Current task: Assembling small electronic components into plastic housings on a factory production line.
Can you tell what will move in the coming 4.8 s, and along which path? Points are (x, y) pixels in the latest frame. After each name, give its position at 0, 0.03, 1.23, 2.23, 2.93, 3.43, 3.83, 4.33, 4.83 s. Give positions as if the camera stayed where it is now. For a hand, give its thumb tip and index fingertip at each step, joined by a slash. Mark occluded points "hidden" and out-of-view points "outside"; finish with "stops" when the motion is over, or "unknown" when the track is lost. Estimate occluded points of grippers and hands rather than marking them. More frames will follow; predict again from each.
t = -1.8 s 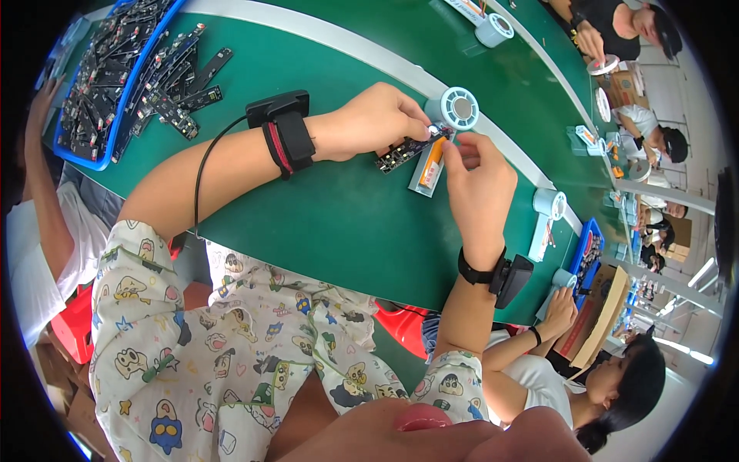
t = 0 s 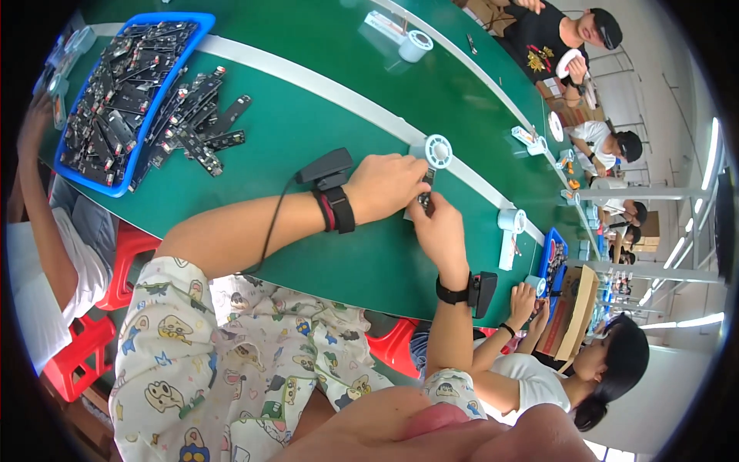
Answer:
light blue handheld fan housing: (431, 173) (429, 173) (374, 71) stops
narrow black circuit board: (426, 192) (425, 190) (380, 77) stops
light blue handheld fan housing: hidden hidden (403, 142) (417, 148) (403, 169) stops
narrow black circuit board: hidden hidden hidden (302, 123) (378, 142) (391, 152) (393, 157) (394, 158) (392, 163)
left hand: (423, 184)/(412, 175) (424, 182)/(412, 173) (438, 200)/(442, 193) (405, 233)/(417, 221) (376, 149)/(384, 129) (387, 164)/(402, 142) (388, 172)/(406, 147) (392, 172)/(403, 149) (385, 176)/(400, 156)
right hand: (409, 202)/(417, 206) (412, 194)/(421, 201) (440, 123)/(407, 104) (321, 135)/(321, 115) (406, 166)/(407, 151) (404, 167)/(404, 158) (407, 160)/(412, 155) (408, 160)/(412, 154) (405, 165)/(410, 160)

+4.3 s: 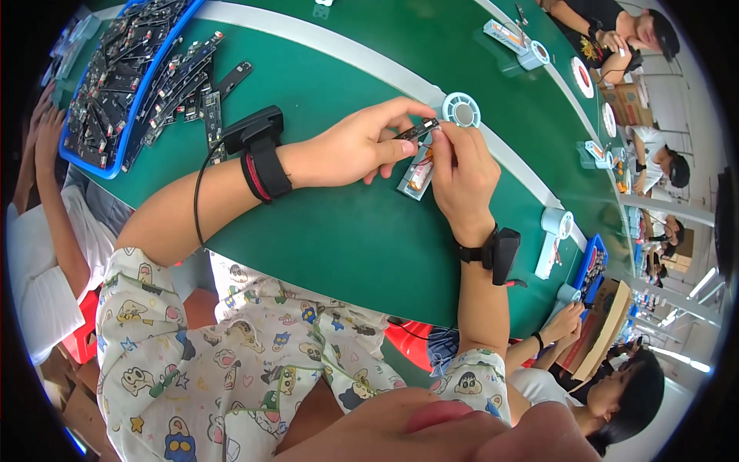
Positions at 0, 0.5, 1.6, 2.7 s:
light blue handheld fan housing: (438, 146) (438, 146) (422, 140) (432, 135)
narrow black circuit board: (416, 131) (414, 137) (384, 135) (394, 115)
left hand: (411, 148)/(429, 121) (403, 152)/(425, 129) (397, 140)/(417, 113) (398, 141)/(409, 113)
right hand: (436, 134)/(441, 127) (431, 141)/(437, 134) (406, 180)/(423, 161) (411, 155)/(411, 138)

